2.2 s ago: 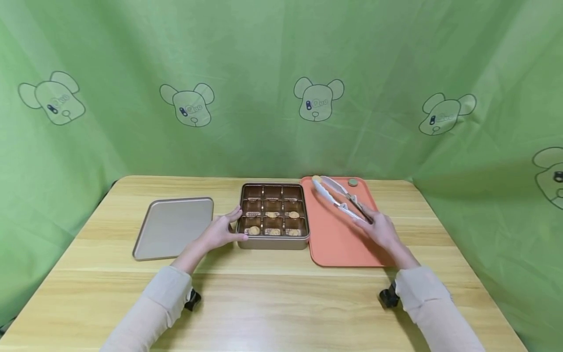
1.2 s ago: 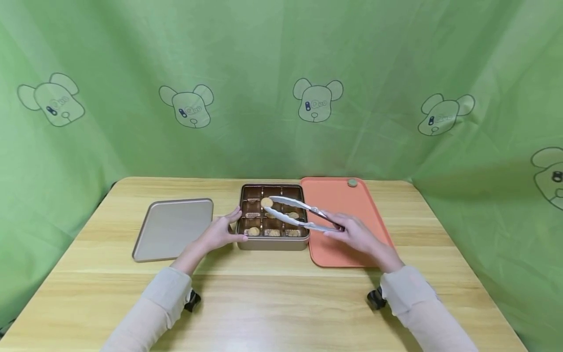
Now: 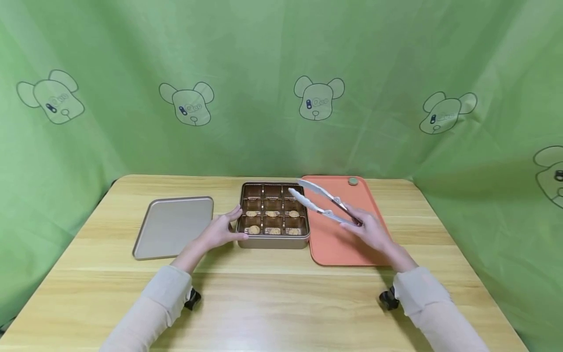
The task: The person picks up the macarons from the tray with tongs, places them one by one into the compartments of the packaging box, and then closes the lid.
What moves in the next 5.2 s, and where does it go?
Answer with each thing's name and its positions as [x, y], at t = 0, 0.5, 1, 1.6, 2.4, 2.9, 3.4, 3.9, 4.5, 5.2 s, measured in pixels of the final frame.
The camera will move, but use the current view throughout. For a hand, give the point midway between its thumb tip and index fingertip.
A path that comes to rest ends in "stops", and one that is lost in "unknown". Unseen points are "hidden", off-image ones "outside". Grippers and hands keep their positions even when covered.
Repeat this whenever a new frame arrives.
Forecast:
white-tipped metal tongs: [331, 205] [359, 204] [373, 210] [371, 203] [369, 201] [364, 206] [350, 206] [336, 206] [333, 207] [342, 201]
green macaron: [353, 181] [353, 181] [353, 181] [353, 181] [351, 183] [342, 188] [317, 184] [298, 188] [292, 199] [292, 199]
right hand: [355, 212] [382, 211] [395, 216] [389, 214] [387, 208] [387, 213] [376, 215] [360, 212] [357, 213] [363, 212]

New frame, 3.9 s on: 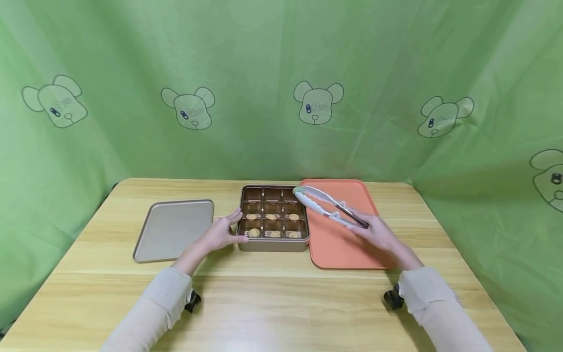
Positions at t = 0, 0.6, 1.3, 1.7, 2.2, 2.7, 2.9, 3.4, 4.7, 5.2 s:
white-tipped metal tongs: [335, 208] [333, 209] [341, 204] [356, 203] [375, 205] [393, 207] [400, 209] [405, 217] [400, 220] [400, 220]
green macaron: [298, 191] [292, 201] stops
right hand: [360, 215] [356, 215] [362, 215] [374, 215] [392, 217] [414, 218] [419, 220] [421, 230] [416, 230] [421, 224]

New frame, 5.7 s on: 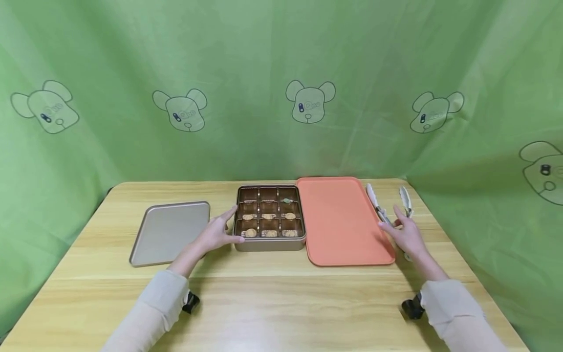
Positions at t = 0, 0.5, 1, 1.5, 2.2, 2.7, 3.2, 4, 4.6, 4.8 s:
left hand: [255, 221] [244, 216] [215, 222] [193, 227] [169, 242] [148, 248] [146, 257] [154, 258] [158, 252] [156, 253]
right hand: [400, 212] [371, 207] [343, 206] [316, 207] [273, 217] [252, 226] [225, 234] [217, 240] stops

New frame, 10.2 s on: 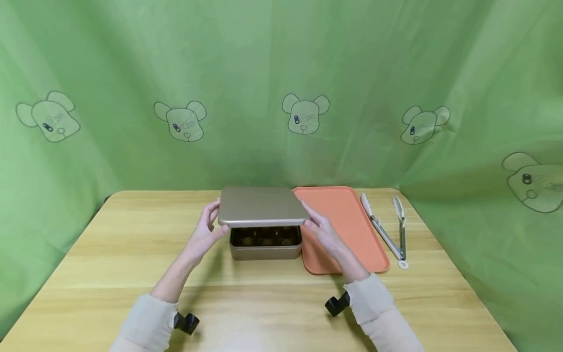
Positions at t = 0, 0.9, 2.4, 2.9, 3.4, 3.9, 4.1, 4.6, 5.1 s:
square metal box lid: [261, 205] [266, 209] [266, 216] stops
left hand: [242, 210] [246, 221] [248, 229] [248, 229] [247, 230] [250, 217] stops
right hand: [316, 207] [316, 219] [312, 227] [312, 227] [312, 228] [309, 215] stops

